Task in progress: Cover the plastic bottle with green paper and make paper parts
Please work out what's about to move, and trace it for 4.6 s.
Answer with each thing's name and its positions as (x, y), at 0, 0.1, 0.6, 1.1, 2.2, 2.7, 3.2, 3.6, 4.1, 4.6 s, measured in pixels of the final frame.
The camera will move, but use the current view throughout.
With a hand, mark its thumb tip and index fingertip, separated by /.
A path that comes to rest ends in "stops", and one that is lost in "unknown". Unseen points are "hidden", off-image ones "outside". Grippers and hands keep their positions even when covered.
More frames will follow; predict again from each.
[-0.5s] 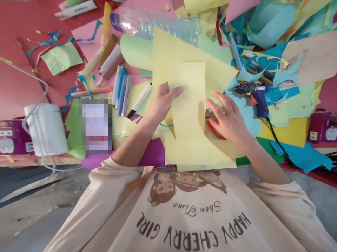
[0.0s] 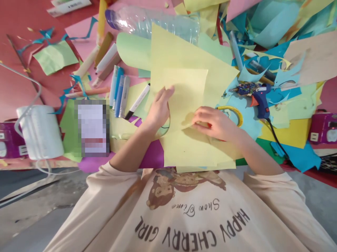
small yellow paper piece: (185, 102) (185, 104) (192, 105) (197, 115) (196, 117) stops
left hand: (174, 86)/(179, 89) (169, 82)/(180, 88) (185, 99)/(187, 95) (194, 108)/(193, 104) (191, 105)/(193, 101) stops
right hand: (194, 123)/(195, 127) (198, 115)/(201, 118) (205, 104)/(213, 109) (206, 104)/(206, 94) (203, 107)/(206, 103) stops

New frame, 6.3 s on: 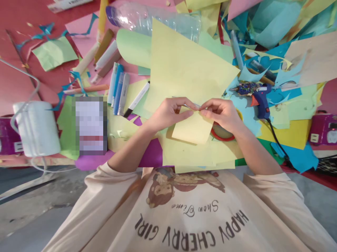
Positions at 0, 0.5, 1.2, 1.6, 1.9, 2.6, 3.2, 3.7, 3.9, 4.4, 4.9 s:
small yellow paper piece: (193, 127) (196, 109) (198, 94) (201, 90) (202, 91) (206, 87) (204, 92) (196, 99) (195, 99) (193, 100) (191, 102)
left hand: (193, 112)/(195, 111) (187, 114)/(190, 96) (176, 89)/(164, 79) (184, 94)/(176, 99) (184, 93)/(175, 102) (189, 99)/(178, 111) (189, 100)/(178, 118) (178, 92)/(165, 110) (176, 87)/(167, 108) (173, 82)/(164, 103) (169, 84)/(167, 98)
right hand: (199, 113)/(200, 114) (210, 101)/(216, 109) (217, 94)/(221, 104) (220, 92)/(223, 104) (221, 91)/(225, 103) (228, 89)/(229, 102) (226, 91)/(227, 102) (215, 96)/(218, 105) (213, 97)/(218, 106) (211, 98)/(216, 106) (208, 101)/(215, 108)

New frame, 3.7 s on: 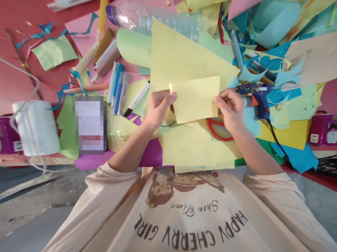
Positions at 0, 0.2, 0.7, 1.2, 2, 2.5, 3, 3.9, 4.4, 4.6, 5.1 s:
red and yellow handled scissors: (215, 125) (215, 125) (215, 125) (215, 125) (215, 125) (215, 125) (215, 125) (211, 115) (249, 119) (251, 127) (243, 129)
small yellow paper piece: (195, 99) (194, 99) (193, 100) (191, 102) (188, 102) (194, 108) (194, 121) (173, 111) (175, 110) (177, 112) (174, 114)
left hand: (178, 92)/(165, 110) (175, 87)/(167, 108) (172, 82)/(164, 103) (169, 84)/(167, 98) (165, 82)/(162, 99) (182, 101)/(180, 100) unknown
right hand: (214, 96)/(218, 105) (213, 97)/(217, 106) (210, 98)/(215, 106) (208, 101)/(215, 108) (205, 105)/(212, 113) (208, 100)/(217, 109) (208, 98)/(211, 108) (222, 124)/(214, 108) (246, 134)/(247, 117) (243, 140)/(247, 120) (240, 141)/(240, 126)

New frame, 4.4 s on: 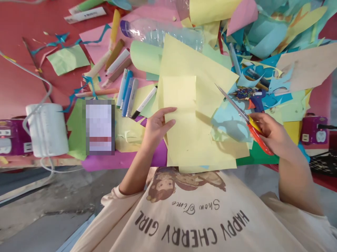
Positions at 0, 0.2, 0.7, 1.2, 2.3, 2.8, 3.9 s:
red and yellow handled scissors: (247, 120) (250, 127) (242, 129) (235, 131) (232, 129) stops
small yellow paper piece: (180, 112) (182, 114) (179, 116) (184, 116) (191, 118) (190, 119) (193, 120)
left hand: (176, 121)/(175, 110) (177, 121)/(176, 109) (174, 118)/(175, 112) (178, 125)/(179, 118) (183, 126)/(186, 121) (184, 127)/(187, 119) (187, 129)/(190, 119)
right hand: (246, 133)/(246, 118) (243, 139)/(245, 121) (239, 141)/(239, 127) (236, 141)/(233, 128) (231, 140)/(228, 126) (232, 140)/(228, 126) (230, 143)/(226, 128)

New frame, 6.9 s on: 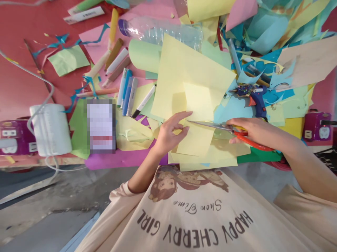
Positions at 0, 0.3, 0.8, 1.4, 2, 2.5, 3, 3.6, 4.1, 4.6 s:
red and yellow handled scissors: (227, 127) (227, 127) (226, 128) (225, 124) (222, 123) (226, 127) stops
small yellow paper piece: (197, 118) (197, 118) (199, 117) (185, 95) (177, 94) (202, 130) (194, 123) (195, 114) (196, 116) (196, 117)
small yellow paper offcut: hidden hidden hidden (185, 138) (195, 148) stops
left hand: (186, 127)/(192, 114) (186, 127)/(192, 114) (186, 128)/(193, 115) (173, 123)/(176, 109) (171, 117)/(169, 108) (190, 119)/(192, 100) (190, 107)/(191, 98) (188, 105)/(190, 98) (191, 100)/(194, 99) (188, 100)/(194, 99)
right hand: (228, 139)/(225, 129) (227, 139)/(225, 129) (226, 139)/(223, 129) (226, 131)/(225, 121) (233, 129)/(230, 117) (219, 118)/(213, 109) (194, 119)/(199, 117) (200, 101)/(201, 100) (203, 102)/(199, 100) (206, 97)/(201, 96)

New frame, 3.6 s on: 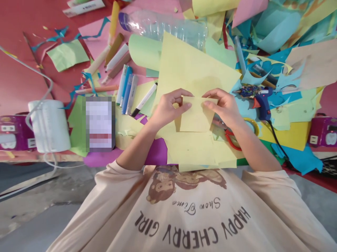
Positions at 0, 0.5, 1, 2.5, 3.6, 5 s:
left hand: (189, 105)/(192, 98) (192, 100)/(196, 99) (190, 100)/(195, 99) (195, 104)/(196, 104) (197, 107)/(196, 104) (195, 104)/(196, 104)
right hand: (202, 102)/(203, 100) (205, 102)/(201, 100) (208, 98)/(203, 97) (202, 106)/(199, 103) (204, 107)/(201, 104) (206, 106)/(204, 106)

